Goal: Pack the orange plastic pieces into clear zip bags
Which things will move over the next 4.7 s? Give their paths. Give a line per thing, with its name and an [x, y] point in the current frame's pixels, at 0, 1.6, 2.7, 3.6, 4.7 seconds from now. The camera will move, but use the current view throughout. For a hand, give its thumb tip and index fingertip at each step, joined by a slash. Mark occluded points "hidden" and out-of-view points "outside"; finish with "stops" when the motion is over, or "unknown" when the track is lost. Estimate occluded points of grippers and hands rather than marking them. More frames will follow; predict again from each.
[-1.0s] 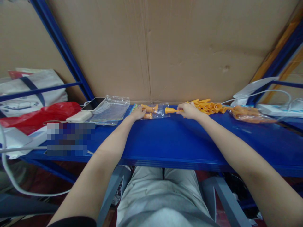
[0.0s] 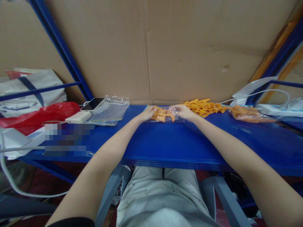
orange plastic horn piece: hidden hidden hidden [191, 105] [192, 97]
left hand: [157, 108]/[159, 109] [153, 107]/[154, 109] [151, 110]/[154, 106] [149, 110]/[151, 108] [149, 110]/[152, 109]
right hand: [172, 114]/[169, 112] [172, 115]/[173, 112] [187, 104]/[185, 104] [186, 109]/[188, 106] [186, 98]/[190, 93]

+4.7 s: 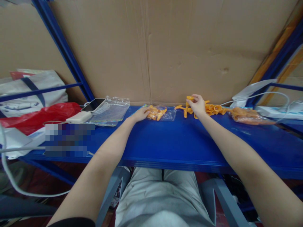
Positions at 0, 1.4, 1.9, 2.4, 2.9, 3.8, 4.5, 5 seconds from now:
orange plastic horn piece: [192, 99] [174, 111] [167, 113] [165, 113] hidden hidden hidden hidden
left hand: [149, 111]/[152, 110] [154, 113]/[158, 111] [153, 109]/[155, 108] [152, 109]/[153, 108] [151, 109]/[152, 108] [155, 110]/[158, 110] [154, 105]/[157, 106] [145, 105]/[145, 109]
right hand: [186, 99]/[190, 95] [178, 112]/[175, 111] [172, 115]/[169, 115] [174, 116]/[173, 117] [172, 117]/[172, 115] [172, 113]/[173, 112] [165, 116]/[167, 114] [165, 117]/[167, 116]

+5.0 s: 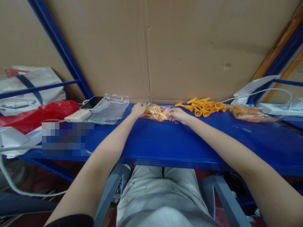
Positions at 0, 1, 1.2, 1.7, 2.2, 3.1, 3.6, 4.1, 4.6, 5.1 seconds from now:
clear zip bag with colorful header: [159, 113] [158, 117] [160, 122] stops
left hand: [145, 103]/[145, 107] [149, 112]/[153, 113] [152, 109]/[153, 112] [154, 109]/[155, 109] [153, 108]/[153, 110] [152, 114]/[154, 111] [150, 113]/[153, 113] [147, 111]/[152, 113] [147, 110]/[151, 113] [149, 108]/[152, 110]
right hand: [165, 114]/[167, 113] [171, 107]/[172, 109] [177, 104]/[177, 105] [176, 108]/[178, 113] [175, 110]/[175, 109] [172, 112]/[173, 110] [174, 114]/[174, 112] [178, 112]/[175, 113] [174, 108]/[174, 114] [163, 111]/[172, 112]

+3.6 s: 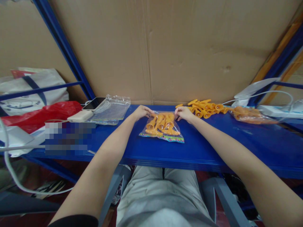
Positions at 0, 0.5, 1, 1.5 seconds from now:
right hand: [175, 115]/[175, 113] [179, 113]/[175, 114] [175, 109]/[175, 115] [164, 112]/[173, 114]

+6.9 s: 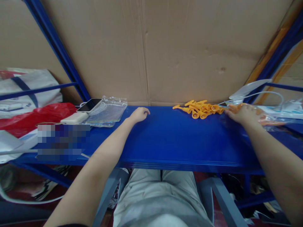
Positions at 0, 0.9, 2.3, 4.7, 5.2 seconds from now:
clear zip bag with colorful header: [107, 112] [107, 112] [107, 111] [154, 113] [154, 113]
left hand: [145, 113]/[150, 114] [144, 112]/[147, 113] [132, 112]/[127, 113] [130, 109]/[128, 108] [128, 106]/[128, 108]
right hand: [226, 109]/[242, 105] [229, 112]/[238, 104] [189, 113]/[187, 109] stops

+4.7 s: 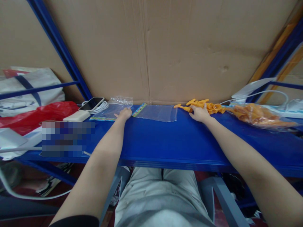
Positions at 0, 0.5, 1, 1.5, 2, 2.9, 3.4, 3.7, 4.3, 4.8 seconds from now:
clear zip bag with colorful header: [155, 112] [155, 112] [159, 112] [158, 113] [158, 112] [159, 110] stops
orange plastic horn piece: [184, 108] [184, 108] [187, 103] [183, 110] [173, 113] [163, 113] [163, 113] [161, 113] [155, 112] [150, 114]
left hand: [132, 108]/[129, 107] [130, 105]/[130, 106] [146, 113]/[146, 110] [147, 115]/[146, 111] [147, 115]/[145, 111] [147, 110]/[148, 110] unknown
right hand: [190, 112]/[189, 108] [189, 112]/[189, 109] [190, 105]/[192, 102] [189, 110]/[189, 105] [179, 113]/[178, 109] [170, 116]/[164, 107] [170, 115]/[170, 114] [168, 115]/[168, 115] [160, 114]/[159, 114] [158, 117]/[153, 114]

